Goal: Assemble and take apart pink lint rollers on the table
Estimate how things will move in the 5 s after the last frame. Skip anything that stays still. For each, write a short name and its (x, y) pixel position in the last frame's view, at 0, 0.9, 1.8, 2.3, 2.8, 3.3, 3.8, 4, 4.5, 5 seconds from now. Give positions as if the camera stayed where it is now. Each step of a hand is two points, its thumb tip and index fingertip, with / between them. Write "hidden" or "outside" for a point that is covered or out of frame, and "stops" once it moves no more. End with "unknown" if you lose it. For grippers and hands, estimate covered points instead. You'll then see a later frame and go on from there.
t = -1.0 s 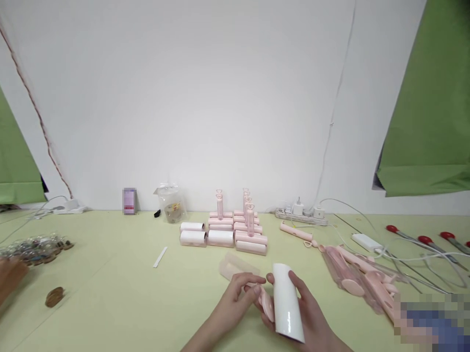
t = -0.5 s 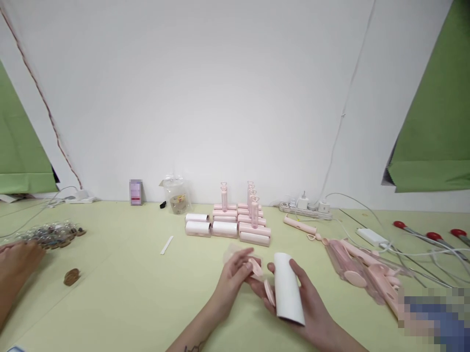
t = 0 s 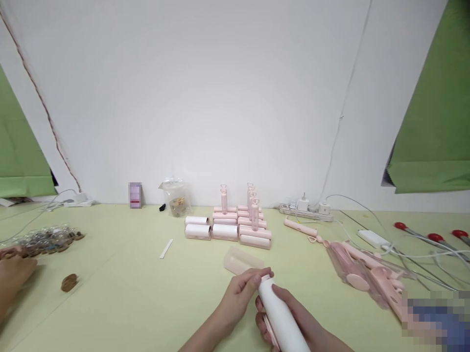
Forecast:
white lint roll: (283, 318) (248, 264) (257, 279) (240, 268) (239, 268) (253, 284) (248, 286) (249, 293) (257, 304) (257, 310)
round pink end cap: (265, 279) (228, 249) hidden hidden hidden hidden hidden hidden hidden hidden
round pink end cap: (271, 333) (281, 277) (272, 299) (243, 293) (245, 294) (261, 312) hidden hidden hidden hidden
pink roller frame: (301, 228) (301, 228) (301, 228) (289, 216) (303, 217) (269, 285) (264, 297) (258, 311) (268, 320) (270, 324)
left hand: (260, 273)/(272, 272) (229, 251)/(231, 239) (240, 256)/(244, 247) (234, 241)/(244, 252) (228, 242)/(236, 247) (244, 254)/(249, 254) (275, 290)/(261, 257) (270, 323)/(261, 271) (272, 335)/(273, 301) (268, 332)/(277, 304)
right hand: (265, 283)/(258, 308) (284, 265)/(274, 252) (272, 293)/(261, 267) (284, 220)/(281, 215) (295, 222)/(295, 217) (267, 273)/(259, 260) (274, 281)/(264, 255) (276, 301)/(262, 283) (279, 319)/(272, 316) (280, 324)/(268, 308)

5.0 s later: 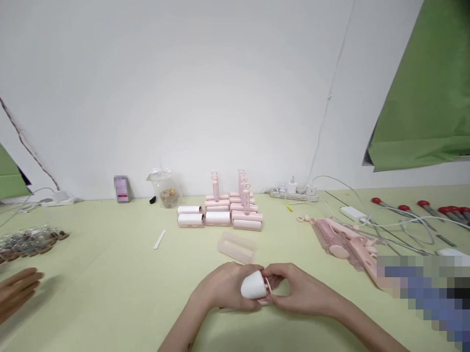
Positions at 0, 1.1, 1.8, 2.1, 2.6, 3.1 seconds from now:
white lint roll: (251, 286) (270, 257) (260, 271) (263, 273) stops
translucent pink roller cover: (236, 247) (243, 256) (257, 272) (263, 279) stops
pink roller frame: (263, 297) (272, 242) (259, 256) (263, 261) stops
pink hanging loop cap: (301, 219) (301, 219) (301, 219) (301, 219) (298, 210) hidden
left hand: (261, 304)/(269, 279) (239, 268)/(231, 236) unknown
right hand: (272, 296)/(261, 283) (278, 248)/(271, 236) (261, 262)/(254, 255) (279, 236)/(272, 233) (296, 214)/(296, 210) (323, 224)/(336, 230)

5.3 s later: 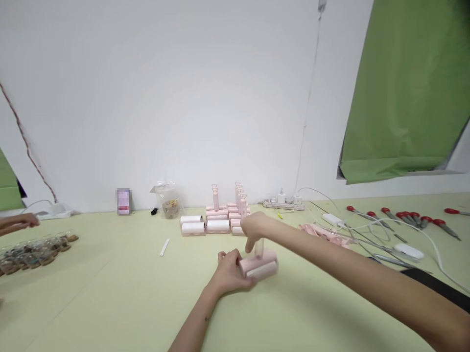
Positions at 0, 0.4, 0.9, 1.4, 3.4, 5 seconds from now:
white lint roll: (261, 270) (260, 274) (260, 272) (260, 273) (261, 266) (255, 262)
translucent pink roller cover: (261, 275) (260, 278) (261, 276) (260, 278) (260, 271) (254, 268)
pink roller frame: (258, 261) (260, 264) (263, 264) (263, 264) (262, 257) (256, 251)
translucent pink handle: (259, 245) (259, 245) (259, 242) (259, 246) (258, 239) (252, 231)
pink hanging loop cap: hidden (268, 211) (259, 222) (258, 223) (258, 223) (249, 210)
left hand: (252, 281)/(241, 267) (262, 252)/(249, 227) (264, 247)/(265, 250) (264, 249)/(266, 252) (268, 241)/(262, 251) (223, 240)/(221, 228)
right hand: (238, 247)/(248, 237) (266, 209)/(262, 211) (256, 224)/(255, 224) (244, 230)/(252, 229) (263, 221)/(246, 223) (262, 250)/(255, 239)

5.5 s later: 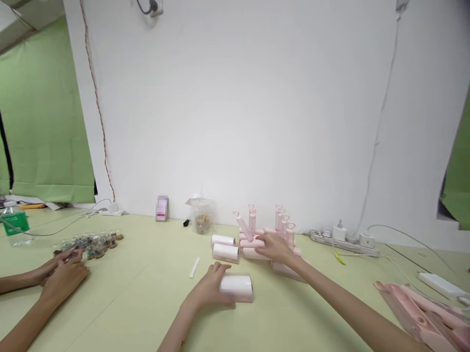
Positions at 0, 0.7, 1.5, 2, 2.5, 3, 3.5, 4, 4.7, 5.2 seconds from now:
pink hanging loop cap: (236, 214) (251, 216) stops
white lint roll: (235, 286) (246, 286) (327, 303) (349, 307) (343, 319) (329, 338) (306, 296) (318, 301) (318, 299) (326, 309)
translucent pink roller cover: (236, 295) (244, 292) (265, 275) (285, 288) hidden hidden hidden hidden hidden hidden
round pink end cap: hidden hidden (300, 289) (313, 293) (303, 305) (298, 290) (277, 271) hidden hidden hidden
round pink end cap: hidden hidden (306, 310) (322, 315) (312, 326) (309, 350) (307, 327) (293, 281) (298, 292) (309, 325)
left hand: (232, 308)/(230, 270) (243, 276)/(240, 266) (258, 252)/(258, 264) (271, 289)/(260, 268) (303, 294)/(300, 286) (296, 284)/(302, 284) (286, 278)/(284, 264) (305, 303)/(308, 282) (309, 310)/(314, 289) (305, 301)/(287, 277)
right hand: (256, 246)/(257, 242) (264, 266)/(259, 257) (315, 285)/(299, 281) (328, 283)/(305, 276) (322, 287)/(308, 293) (302, 305)/(289, 319) (314, 284)/(293, 292) (318, 281)/(300, 277) (316, 285)/(300, 280) (312, 331)/(308, 269)

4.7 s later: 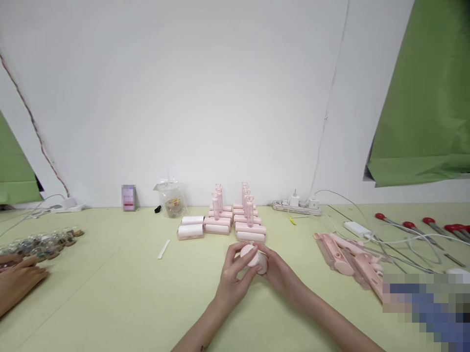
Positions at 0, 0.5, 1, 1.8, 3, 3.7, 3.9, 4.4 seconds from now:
white lint roll: (254, 258) (261, 264) (236, 265) (241, 268) (246, 278) (247, 281) (251, 291) (252, 308)
round pink end cap: (249, 255) (256, 279) (236, 291) (242, 293) (251, 303) hidden hidden hidden
pink roller frame: (335, 254) (335, 254) (337, 249) (339, 242) (262, 288) (256, 294) (254, 308) (261, 326)
left hand: (256, 267)/(260, 250) (250, 261)/(242, 244) (238, 242)/(241, 245) (238, 244)/(242, 250) (242, 252)/(247, 256) (266, 298)/(256, 256) (265, 320)/(263, 280) (268, 343)/(267, 298)
right hand: (264, 247)/(254, 245) (257, 283)/(260, 235) (293, 237)/(289, 231) (331, 231)/(333, 233) (259, 255)/(265, 254) (266, 270)/(269, 270) (275, 293)/(276, 292) (285, 309)/(283, 310)

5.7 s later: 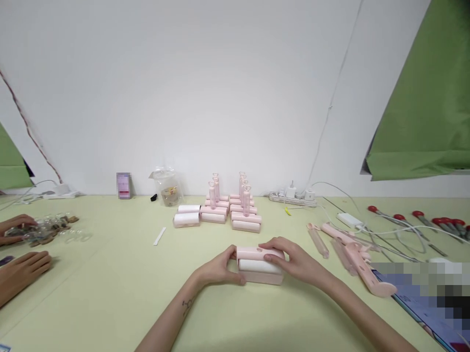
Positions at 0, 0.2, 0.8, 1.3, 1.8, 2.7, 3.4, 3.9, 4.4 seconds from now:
white lint roll: (261, 265) (261, 273) (261, 274) (261, 274) (263, 277) (259, 278) (258, 278) (262, 282) (261, 281)
translucent pink roller cover: (261, 276) (261, 278) (261, 279) (261, 279) (263, 283) (259, 284) (258, 284) (261, 288) (260, 288)
pink roller frame: (260, 253) (260, 260) (261, 262) (261, 262) (262, 266) (260, 266) (259, 266) (266, 271) (266, 269)
translucent pink handle: (319, 242) (319, 242) (304, 239) (265, 243) (260, 247) stops
pink hanging loop cap: (313, 226) (313, 226) (313, 226) (313, 226) (313, 226) (313, 226) (313, 226) (304, 216) (271, 226)
left hand: (246, 285)/(246, 257) (245, 286)/(245, 258) (245, 286)/(245, 259) (246, 287)/(246, 259) (248, 293)/(242, 266) (244, 289)/(248, 259) (243, 288)/(240, 243) (281, 243)/(269, 251) (278, 242)/(265, 251)
right hand: (268, 254)/(260, 248) (266, 264)/(260, 259) (298, 235)/(306, 239) (263, 244)/(272, 241) (259, 252)/(264, 243) (270, 257)/(264, 248) (288, 220)/(279, 212) (297, 219)/(300, 222) (271, 220)/(261, 221)

